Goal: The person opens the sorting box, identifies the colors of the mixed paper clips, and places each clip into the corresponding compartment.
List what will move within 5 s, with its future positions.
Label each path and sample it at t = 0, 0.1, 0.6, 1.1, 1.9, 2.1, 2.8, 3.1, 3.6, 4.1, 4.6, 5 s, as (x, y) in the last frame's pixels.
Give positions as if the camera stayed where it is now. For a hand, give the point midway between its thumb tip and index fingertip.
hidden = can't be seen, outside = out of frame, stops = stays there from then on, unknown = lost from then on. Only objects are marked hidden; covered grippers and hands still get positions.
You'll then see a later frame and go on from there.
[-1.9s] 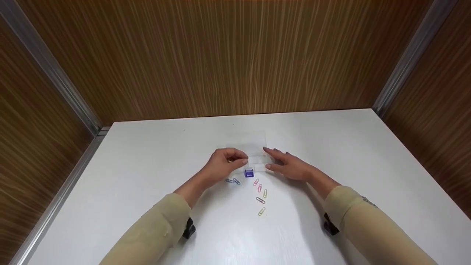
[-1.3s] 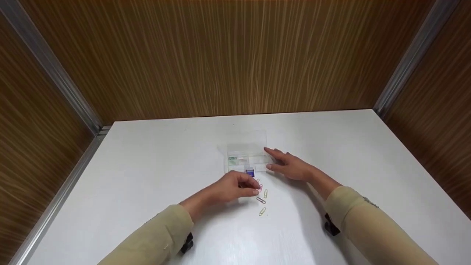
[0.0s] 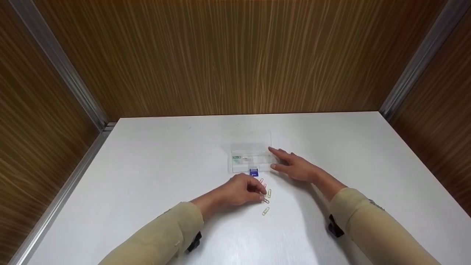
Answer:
red paper clip: (265, 200) (265, 200) (266, 200) (265, 200) (266, 200) (265, 201) (263, 195) (257, 177) (250, 152) (247, 156) stops
left hand: (269, 196) (269, 196) (269, 198) (269, 198) (268, 199) (267, 199) (266, 193) (260, 171) (253, 150) (251, 149) (242, 148) (235, 160)

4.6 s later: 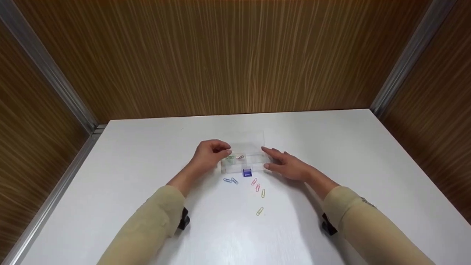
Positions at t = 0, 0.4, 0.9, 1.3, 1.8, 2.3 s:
left hand: (235, 148) (229, 161) (229, 171) (230, 175) stops

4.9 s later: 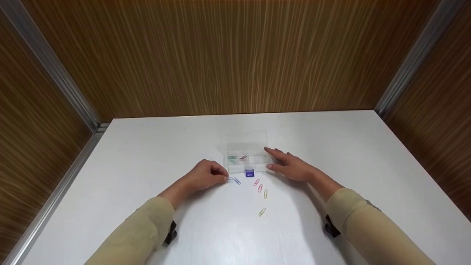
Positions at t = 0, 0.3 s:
left hand: (231, 177) (230, 167)

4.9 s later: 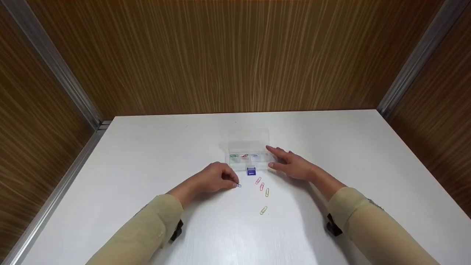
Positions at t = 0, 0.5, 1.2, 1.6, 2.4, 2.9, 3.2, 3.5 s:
blue paper clip: (238, 185) (238, 185) (238, 187) (237, 187) (237, 183) (240, 163) (245, 155) (251, 148)
left hand: (241, 184) (241, 184) (240, 185) (239, 185) (239, 181) (242, 162) (247, 153) (253, 145)

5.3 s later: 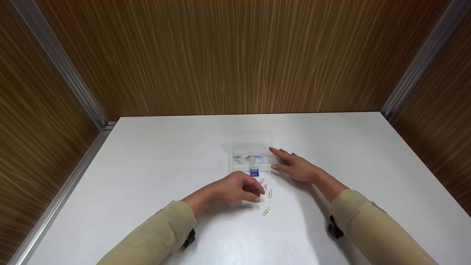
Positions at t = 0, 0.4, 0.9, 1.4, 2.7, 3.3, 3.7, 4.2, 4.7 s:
yellow paper clip: (266, 211) (266, 211) (266, 211) (267, 211) (265, 211) (271, 217) (271, 216) (268, 214) (262, 192)
left hand: (266, 196) (270, 204) (271, 206) (271, 208) (268, 207) (273, 212) (272, 212) (268, 209) (263, 188)

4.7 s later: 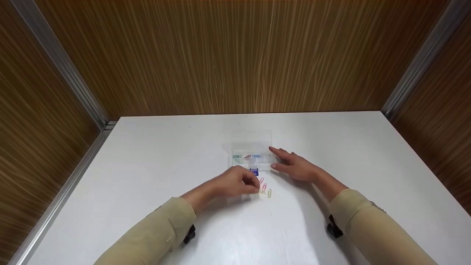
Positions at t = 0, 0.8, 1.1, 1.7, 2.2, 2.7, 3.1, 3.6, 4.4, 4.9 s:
yellow paper clip: (261, 192) (239, 161) (238, 162) stops
left hand: (262, 188) (240, 159) (238, 159) (257, 170) (272, 187) (274, 192) (275, 192) (274, 193) stops

